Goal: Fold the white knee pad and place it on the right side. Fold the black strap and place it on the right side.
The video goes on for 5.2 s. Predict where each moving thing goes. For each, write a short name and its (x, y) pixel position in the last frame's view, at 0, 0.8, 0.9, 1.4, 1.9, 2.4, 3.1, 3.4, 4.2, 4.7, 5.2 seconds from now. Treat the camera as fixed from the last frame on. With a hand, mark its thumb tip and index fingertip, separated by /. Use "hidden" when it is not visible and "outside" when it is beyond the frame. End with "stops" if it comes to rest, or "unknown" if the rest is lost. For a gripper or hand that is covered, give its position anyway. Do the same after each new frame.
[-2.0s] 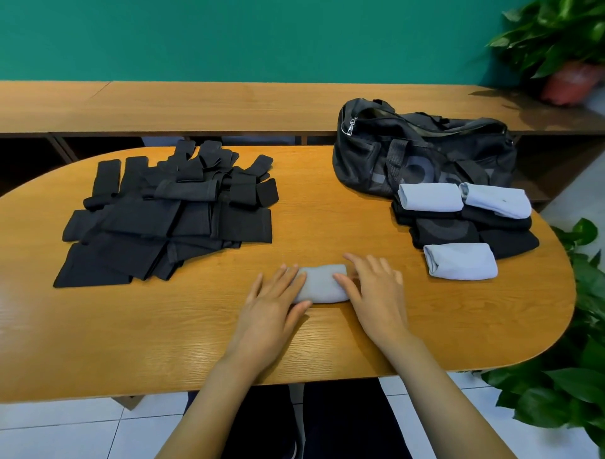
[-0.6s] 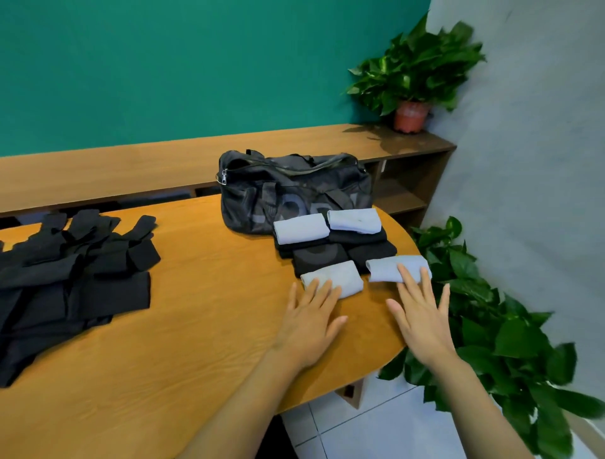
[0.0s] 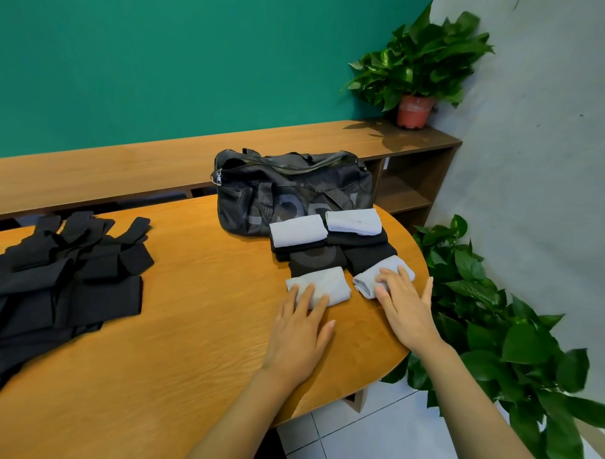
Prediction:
black strap with wide cuff: (104, 292) (104, 292) (104, 292) (104, 292) (104, 292) (135, 318) (140, 335) (168, 326) (171, 319) (184, 303) (177, 349)
left hand: (336, 319)/(326, 287) (273, 300)/(275, 284) (242, 307)/(248, 290) (93, 347)/(100, 330) (73, 352)/(81, 337) (88, 363)/(97, 359) (102, 318)/(114, 304) (97, 270)/(105, 258) (106, 245)/(104, 246) (126, 253)/(133, 239) (153, 340)/(157, 359)
right hand: (380, 281)/(373, 280) (319, 292)/(323, 266) (282, 295)/(289, 269) (118, 332)/(126, 308) (102, 342)/(117, 313) (145, 360)/(174, 331) (137, 314)/(148, 305) (127, 265)/(134, 254) (148, 244)/(150, 251) (170, 249)/(170, 237) (182, 324)/(191, 328)

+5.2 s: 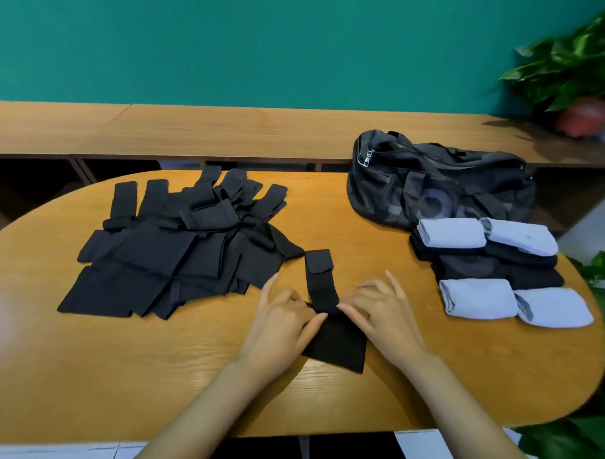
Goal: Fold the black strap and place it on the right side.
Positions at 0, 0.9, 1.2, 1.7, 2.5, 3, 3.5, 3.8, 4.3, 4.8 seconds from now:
black strap with wide cuff: (330, 322) (328, 326) (332, 326) (332, 327) (329, 317) (329, 340) (329, 349) (329, 349) (328, 322) (326, 329)
left hand: (321, 309)/(314, 326) (327, 259)/(311, 255) (325, 266)/(317, 270) (322, 262)/(307, 275) (302, 299)/(296, 274) (323, 373)/(308, 332) (320, 385)/(313, 342) (321, 381)/(310, 351) (295, 325)/(288, 306) (315, 338)/(303, 303)
right hand: (342, 301)/(340, 305) (327, 254)/(325, 253) (329, 249)/(329, 249) (326, 246)/(326, 246) (341, 282)/(342, 256) (350, 369)/(343, 328) (351, 398)/(344, 354) (364, 359)/(358, 348) (358, 331)/(361, 314) (342, 343)/(343, 301)

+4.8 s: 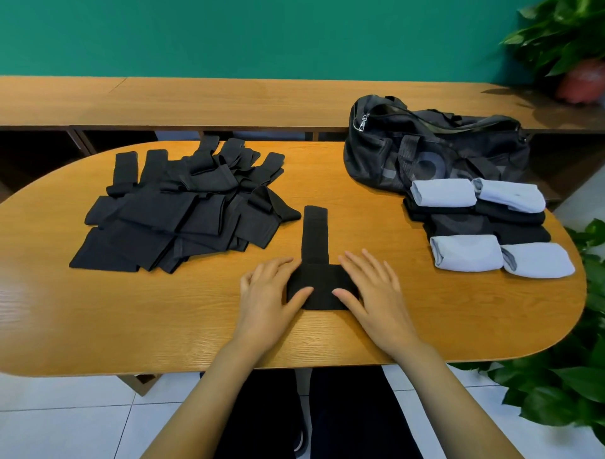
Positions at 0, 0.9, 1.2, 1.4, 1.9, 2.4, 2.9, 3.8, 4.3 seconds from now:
left hand: (310, 284)/(299, 255) (325, 310)/(315, 271) (325, 312)/(316, 273) (326, 315)/(315, 271) (322, 306)/(317, 276) (320, 287)/(315, 272) (314, 252)/(295, 230) (322, 306)/(314, 262) (320, 291)/(313, 275)
right hand: (334, 285)/(337, 253) (329, 275)/(325, 242) (332, 273)/(329, 244) (331, 281)/(327, 245) (328, 319)/(326, 279) (335, 284)/(334, 276) (330, 251)/(343, 250) (332, 286)/(321, 263) (329, 286)/(328, 273)

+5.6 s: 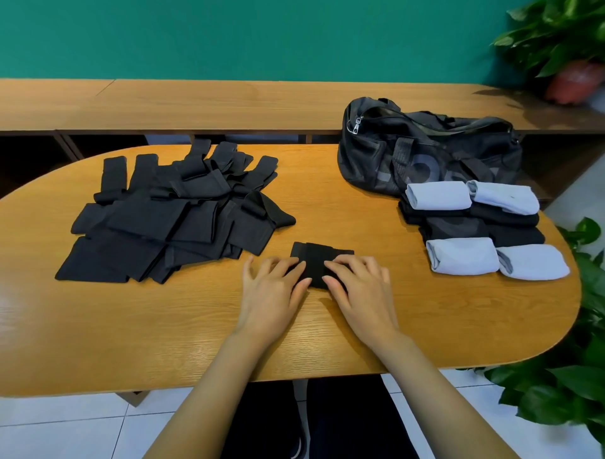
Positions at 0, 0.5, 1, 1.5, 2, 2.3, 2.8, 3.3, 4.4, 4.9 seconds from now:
black strap with wide cuff: (320, 264) (341, 228) (376, 206) stops
black strap with wide cuff: (256, 225) (256, 225) (256, 225) (256, 225) (256, 225) (286, 232) (302, 261) (295, 265) (297, 276) (300, 273)
left hand: (306, 277)/(303, 265) (284, 257)/(276, 246) (278, 256)/(272, 246) (255, 256)/(248, 243) (236, 259)/(232, 247) (238, 259)/(232, 246) (283, 287)/(293, 279) (293, 237)/(277, 213) (305, 228)/(301, 216) (294, 225)/(278, 197)
right hand: (329, 274)/(327, 263) (338, 248)/(347, 230) (353, 231)/(364, 213) (287, 257)/(287, 239) (253, 269)/(259, 247) (291, 276)/(293, 257) (336, 270)/(327, 270) (330, 237)/(320, 234) (317, 220)/(315, 218) (322, 175)/(325, 175)

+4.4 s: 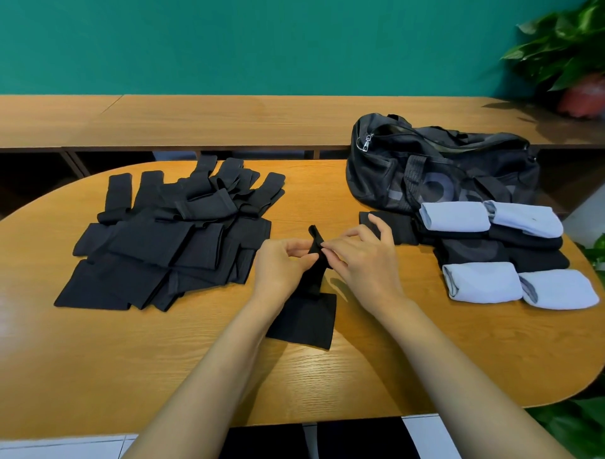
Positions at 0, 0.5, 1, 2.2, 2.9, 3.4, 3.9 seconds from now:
black strap with wide cuff: (306, 303) (309, 298) (304, 298) (324, 308) (328, 301) (329, 305) (330, 308)
left hand: (315, 253)/(311, 240) (303, 249)/(286, 219) (290, 314)/(289, 287) (313, 342)/(302, 317) (304, 286)/(293, 270) (336, 351)/(327, 297) (329, 337)/(327, 304)
right hand: (328, 246)/(326, 243) (332, 196)/(335, 195) (336, 290)/(332, 273) (347, 324)/(345, 309) (338, 286)/(349, 278) (342, 334)/(333, 297) (339, 345)/(335, 305)

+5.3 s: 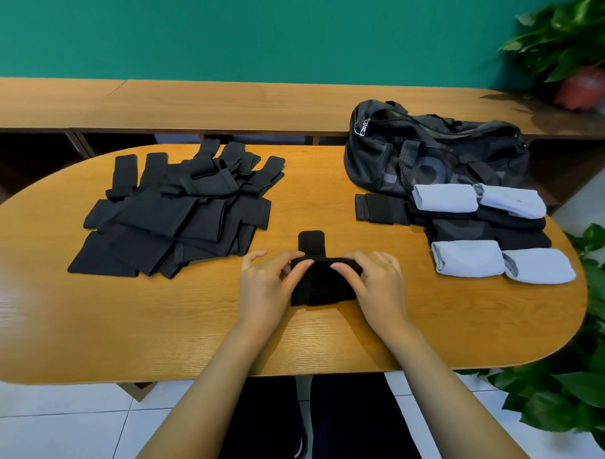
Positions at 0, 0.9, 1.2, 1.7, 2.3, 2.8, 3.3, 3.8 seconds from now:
black strap with wide cuff: (322, 278) (320, 280) (320, 279) (318, 283) (322, 271) (314, 269) (329, 228) (382, 203)
left hand: (309, 258)/(304, 252) (320, 310)/(315, 265) (319, 305)/(304, 253) (321, 302)/(310, 264) (303, 276)/(286, 244) (309, 288)/(300, 256) (289, 255)/(275, 231) (290, 255)/(275, 233)
right hand: (337, 259)/(338, 258) (330, 291)/(321, 271) (328, 296)/(330, 258) (322, 311)/(322, 266) (333, 257)/(338, 253) (334, 268)/(331, 260) (317, 267)/(333, 245) (360, 228)/(383, 213)

